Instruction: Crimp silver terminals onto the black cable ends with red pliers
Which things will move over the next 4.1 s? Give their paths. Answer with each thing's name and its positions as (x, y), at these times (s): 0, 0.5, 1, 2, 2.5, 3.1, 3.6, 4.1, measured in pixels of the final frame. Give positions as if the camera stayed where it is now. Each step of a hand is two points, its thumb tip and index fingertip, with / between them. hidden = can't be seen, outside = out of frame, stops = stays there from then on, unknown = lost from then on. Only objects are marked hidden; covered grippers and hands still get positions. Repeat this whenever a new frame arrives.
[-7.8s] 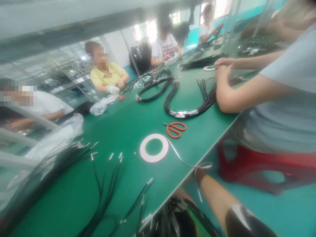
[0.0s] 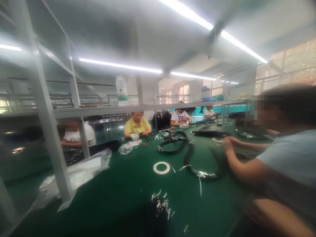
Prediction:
red-handled scissors: hidden (204, 189) (147, 188) (157, 187) (153, 195) (151, 200) stops
bundle of black cables: (154, 216) (154, 216) outside outside stops
single black cable: hidden hidden hidden (132, 211) (139, 215) (137, 217) (136, 215) (135, 218)

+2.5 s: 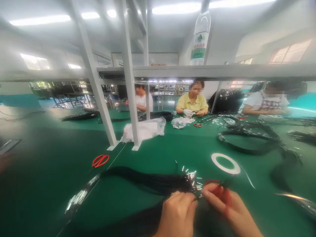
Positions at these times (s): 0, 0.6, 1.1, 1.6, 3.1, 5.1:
red-handled scissors: (224, 193) (218, 195) (215, 194) (215, 195) (210, 194) (196, 207)
single black cable: (197, 198) (194, 197) (193, 196) (193, 200) (187, 187) (182, 181)
left hand: (191, 203)/(198, 204) (189, 194)/(192, 209) (192, 195)/(194, 208) (196, 199)/(193, 208) (188, 187)/(186, 195) (183, 180)/(181, 192)
right hand: (202, 191)/(204, 200) (197, 195)/(195, 200) (198, 191)/(193, 193) (195, 198)/(194, 202) (199, 187)/(197, 202) (189, 205)/(192, 212)

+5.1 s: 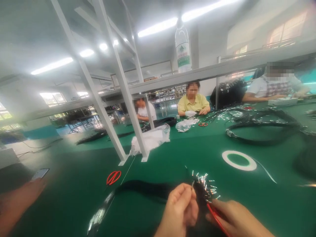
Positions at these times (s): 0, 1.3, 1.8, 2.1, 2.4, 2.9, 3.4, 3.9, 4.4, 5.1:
red-handled scissors: (214, 214) (224, 219) (222, 201) (226, 190) (229, 190) (233, 190) (228, 191) (221, 199) (220, 201) (215, 203)
single black cable: (192, 187) (213, 228) (206, 202) (201, 195) (200, 195) (203, 197) (203, 197) (207, 202) (204, 200) (204, 198)
left hand: (192, 186)/(193, 199) (207, 227)/outside (201, 202)/(205, 209) (198, 196)/(201, 205) (201, 195)/(200, 202) (203, 197)/(203, 204) (203, 200)/(202, 203) (205, 205)/(210, 211) (202, 200)/(205, 212) (206, 200)/(204, 201)
right hand: (207, 212)/(211, 220) (220, 236)/(227, 234) (207, 201)/(218, 223) (215, 195)/(222, 204) (227, 196)/(228, 199) (229, 193)/(229, 197) (217, 192)/(222, 200) (207, 202)/(213, 209) (206, 203)/(212, 213) (201, 208)/(207, 221)

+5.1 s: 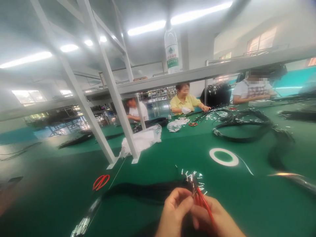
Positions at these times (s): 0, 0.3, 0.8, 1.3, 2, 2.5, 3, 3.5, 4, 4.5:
red-handled scissors: (201, 199) (197, 207) (196, 202) (207, 210) (208, 212) (209, 209) (211, 208) (227, 172) (199, 169) (219, 195)
single black cable: (192, 196) (190, 196) (187, 198) (179, 191) (181, 192) (182, 192) (181, 192) (180, 193) (183, 193) (202, 207)
left hand: (193, 197)/(192, 198) (191, 198)/(190, 196) (186, 196)/(186, 200) (178, 190)/(180, 195) (179, 190)/(181, 196) (178, 190)/(182, 198) (178, 190)/(181, 198) (178, 190)/(181, 197) (181, 191)/(185, 200) (200, 204)/(201, 212)
right hand: (189, 206)/(195, 218) (184, 213)/(189, 218) (184, 209)/(190, 211) (193, 196)/(200, 234) (193, 196)/(203, 235) (195, 195)/(205, 232) (196, 196)/(207, 229) (212, 170)/(218, 180) (195, 169)/(199, 171) (201, 197)/(211, 206)

